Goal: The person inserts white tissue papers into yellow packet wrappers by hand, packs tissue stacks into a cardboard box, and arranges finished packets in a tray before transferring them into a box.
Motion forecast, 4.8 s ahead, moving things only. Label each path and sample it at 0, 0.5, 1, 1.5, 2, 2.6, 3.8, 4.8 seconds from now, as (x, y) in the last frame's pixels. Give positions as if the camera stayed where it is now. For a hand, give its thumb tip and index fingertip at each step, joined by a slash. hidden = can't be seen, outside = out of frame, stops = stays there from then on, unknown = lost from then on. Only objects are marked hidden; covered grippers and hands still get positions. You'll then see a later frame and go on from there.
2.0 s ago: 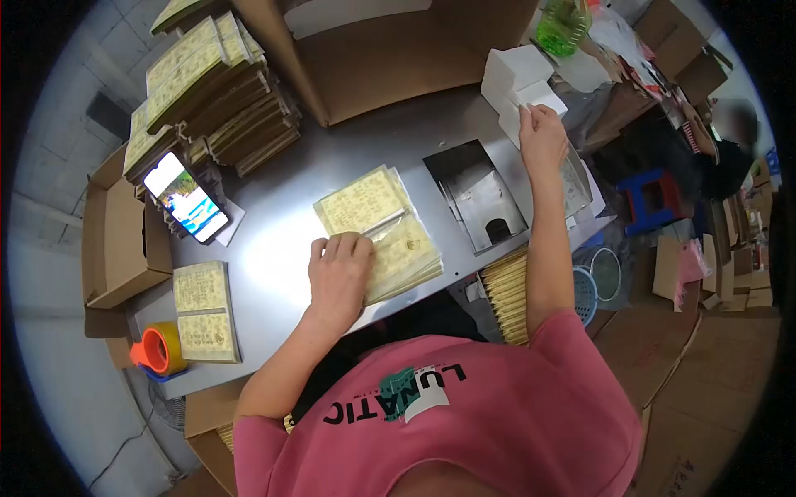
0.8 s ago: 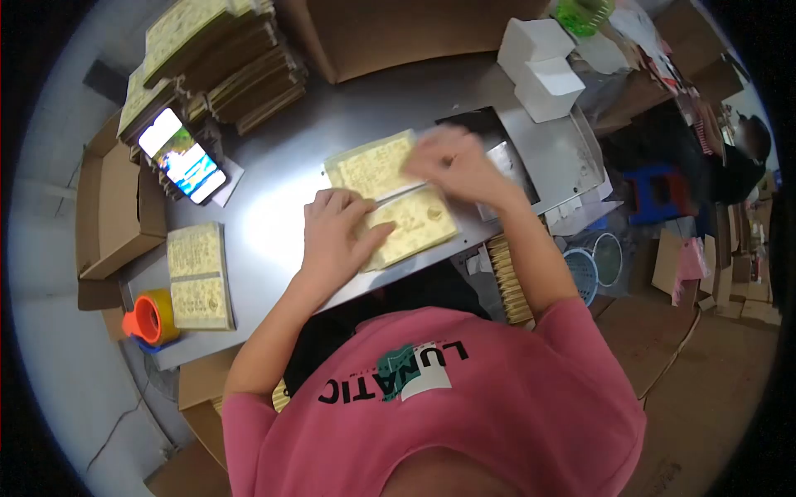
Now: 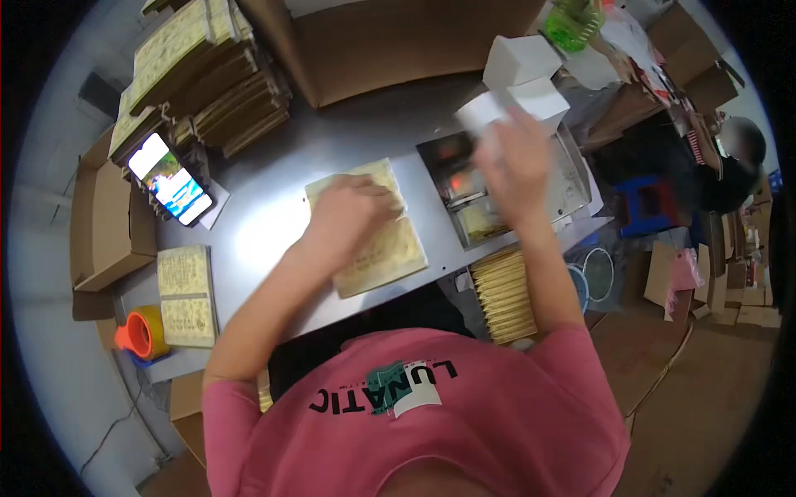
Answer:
yellow two-pocket packet wrapper: (367, 227) (349, 228) (335, 228) (362, 218) (336, 228) (338, 242) hidden hidden
short stack of white tissues: (540, 107) (540, 107) (540, 107) (540, 107) (540, 107) (540, 107) (527, 121) (539, 145)
white tissue paper: (486, 116) (381, 230) hidden hidden hidden hidden hidden hidden
white tissue paper: hidden hidden hidden (541, 96) (351, 170) hidden hidden hidden
white tissue paper: hidden hidden hidden hidden hidden hidden (535, 108) (358, 283)
left hand: (380, 222)/(384, 208) (346, 239)/(350, 210) (352, 286)/(341, 252) (349, 238)/(345, 226) (353, 224)/(346, 218) (350, 236)/(340, 231) (359, 205)/(350, 172) (352, 227)/(362, 209)
right hand: (482, 148)/(489, 127) (378, 262)/(351, 239) (347, 229)/(347, 219) (530, 105)/(534, 106) (383, 179)/(374, 169) (371, 219)/(367, 214) (529, 119)/(531, 105) (379, 285)/(335, 280)

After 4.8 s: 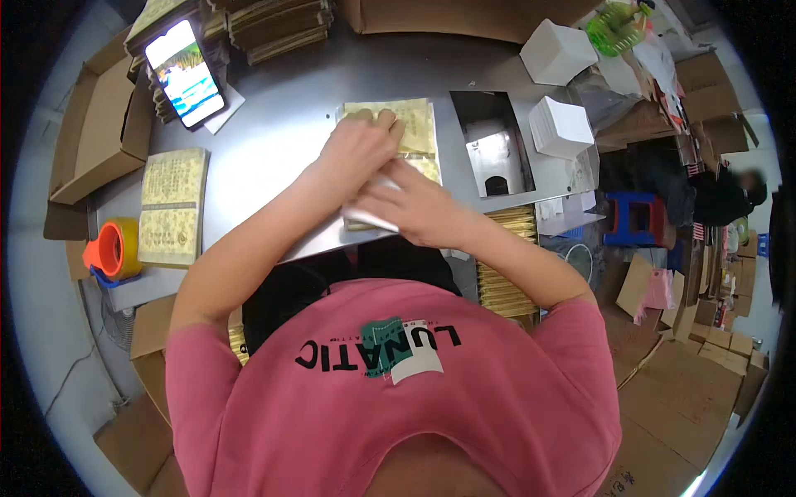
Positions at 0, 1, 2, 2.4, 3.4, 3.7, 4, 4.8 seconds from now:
yellow two-pocket packet wrapper: (393, 157) (395, 144) (387, 141) (390, 146) (457, 141) hidden hidden hidden
white tissue paper: hidden (570, 114) (383, 102) (388, 120) hidden hidden hidden hidden
white tissue paper: hidden hidden hidden hidden (572, 113) (564, 114) (432, 130) (392, 142)
left hand: (375, 152)/(389, 136) (383, 165)/(378, 157) (381, 158)/(374, 151) (375, 158)/(363, 155) (451, 157)/(451, 150) (485, 153)/(478, 154) (373, 146)/(376, 139) (364, 214)/(363, 175)
right hand: (392, 216)/(352, 200) (546, 118)/(559, 112) (422, 124)/(405, 110) (419, 120)/(406, 113) (560, 117)/(563, 122) (563, 120)/(562, 126) (439, 165)/(442, 138) (375, 174)/(370, 139)

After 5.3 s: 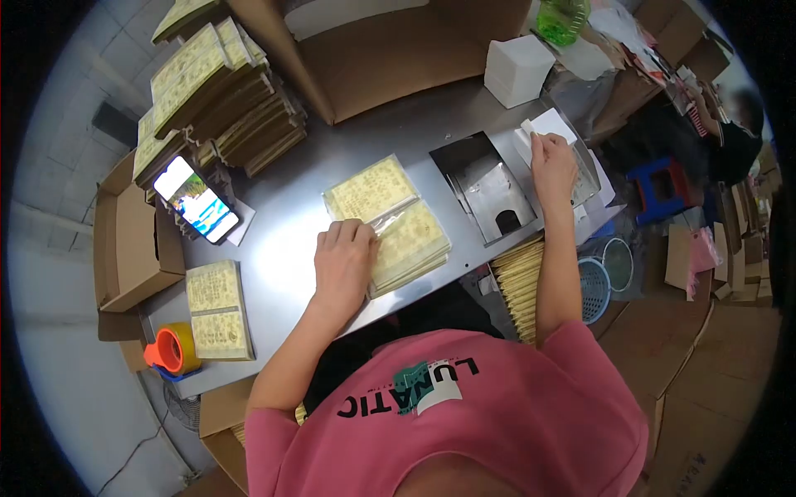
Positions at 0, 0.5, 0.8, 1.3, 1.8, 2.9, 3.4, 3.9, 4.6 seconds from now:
yellow two-pocket packet wrapper: (386, 219) (386, 217) (384, 220) (396, 230) (470, 196) hidden hidden hidden hidden
yellow two-pocket packet wrapper: hidden hidden hidden hidden (381, 220) (384, 217) (383, 219) (385, 215) (394, 230)
white tissue paper: (549, 128) (550, 130) (378, 167) hidden hidden hidden hidden hidden hidden
white tissue paper: hidden hidden hidden hidden (547, 132) (365, 232) hidden hidden hidden
white tissue paper: hidden hidden hidden hidden hidden hidden hidden (537, 131) (384, 220)
left hand: (375, 243)/(372, 234) (370, 244)/(364, 242) (378, 229)/(370, 225) (385, 251)/(371, 239) (475, 203)/(470, 203) (378, 284)/(372, 251) (374, 266)/(370, 251) (372, 241)/(363, 234) (376, 244)/(366, 239)
right hand: (531, 138)/(537, 140) (547, 136)/(551, 137) (406, 182)/(396, 169) (404, 223)/(407, 216) (536, 140)/(536, 141) (379, 239)/(365, 213) (510, 145)/(523, 140) (535, 140)/(532, 145) (389, 195)/(390, 190)

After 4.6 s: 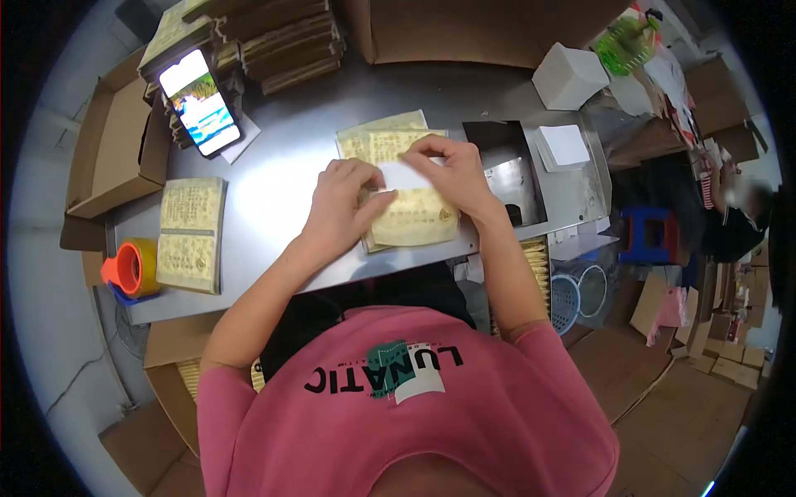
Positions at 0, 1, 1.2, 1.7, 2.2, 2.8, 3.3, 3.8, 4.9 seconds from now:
white tissue paper: hidden (567, 140) (403, 182) (391, 182) hidden hidden hidden hidden hidden
white tissue paper: hidden hidden hidden hidden hidden (557, 149) (385, 138) hidden hidden
left hand: (389, 198)/(379, 189) (389, 169)/(389, 158) (369, 183)/(374, 171) (375, 241)/(369, 203) (369, 237)/(366, 213) (378, 192)/(372, 185) (386, 188)/(379, 183) (386, 202)/(374, 189) (377, 178)/(388, 164)
right hand: (416, 151)/(417, 147) (557, 153)/(560, 144) (420, 213)/(410, 200) (394, 203)/(376, 169) (504, 147)/(513, 143) (559, 152)/(561, 155) (417, 148)/(405, 141) (405, 182)/(411, 186) (514, 159)/(516, 149)

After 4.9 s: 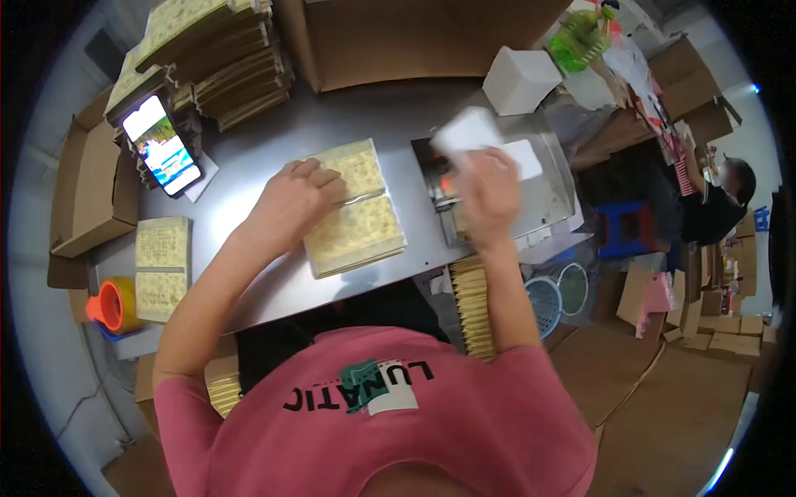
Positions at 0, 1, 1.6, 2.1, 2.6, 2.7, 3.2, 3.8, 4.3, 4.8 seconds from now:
yellow two-pocket packet wrapper: (350, 205) (343, 201) (353, 198) (350, 197) (351, 196) (351, 197) (351, 196) (351, 197) (354, 201) (391, 169)
short stack of white tissues: (520, 162) (520, 162) (597, 82) hidden hidden hidden hidden hidden hidden hidden
white tissue paper: hidden hidden hidden (533, 62) (532, 63) (529, 63) (530, 63) (329, 143) (342, 196) hidden
left hand: (326, 207)/(335, 192) (335, 274)/(328, 238) (341, 225)/(333, 215) (339, 227)/(329, 218) (338, 226)/(326, 216) (338, 226)/(326, 217) (335, 225)/(329, 218) (336, 206)/(332, 199) (334, 214)/(324, 207) (373, 187)/(363, 180)
right hand: (460, 172)/(460, 162) (341, 198)/(346, 198) (589, 95)/(594, 89) (518, 62)/(524, 65) (524, 63)/(528, 71) (522, 64)/(524, 72) (521, 66)/(520, 75) (363, 157)/(352, 155) (345, 186)/(354, 188) (468, 175)/(470, 154)

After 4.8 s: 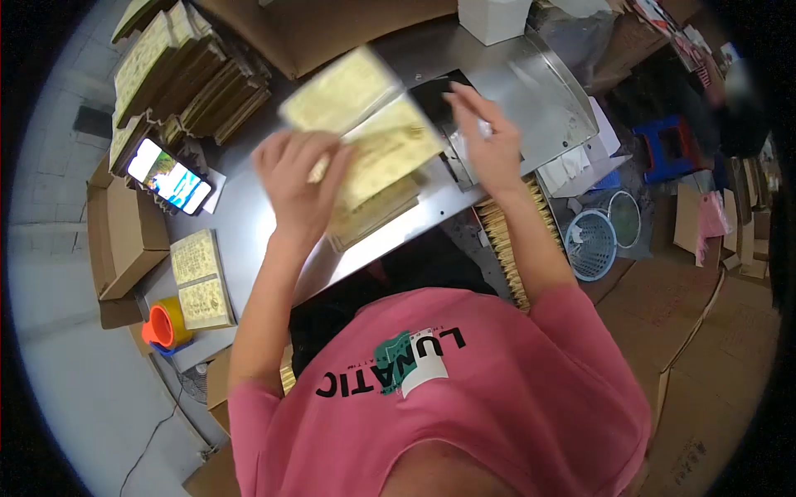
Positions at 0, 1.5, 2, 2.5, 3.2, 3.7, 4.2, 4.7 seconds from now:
tall stack of white tissues: (494, 15) (537, 61) (525, 65) stops
white tissue paper: hidden hidden (545, 48) (374, 164) (335, 178) hidden hidden hidden
white tissue paper: hidden hidden hidden hidden hidden (536, 45) (530, 40) (354, 147)
left hand: (352, 150)/(340, 146) (478, 39)/(475, 36) (366, 176)/(356, 144) (335, 192)/(335, 172) (351, 233)/(332, 207) (347, 185)/(340, 179) (340, 188)/(332, 179) (335, 182)/(330, 178)
right hand: (457, 110)/(452, 89) (519, 56)/(526, 39) (529, 59)/(527, 59) (386, 195)/(360, 182) (342, 195)/(331, 173) (513, 60)/(531, 52) (522, 52)/(530, 51) (378, 131)/(366, 134)

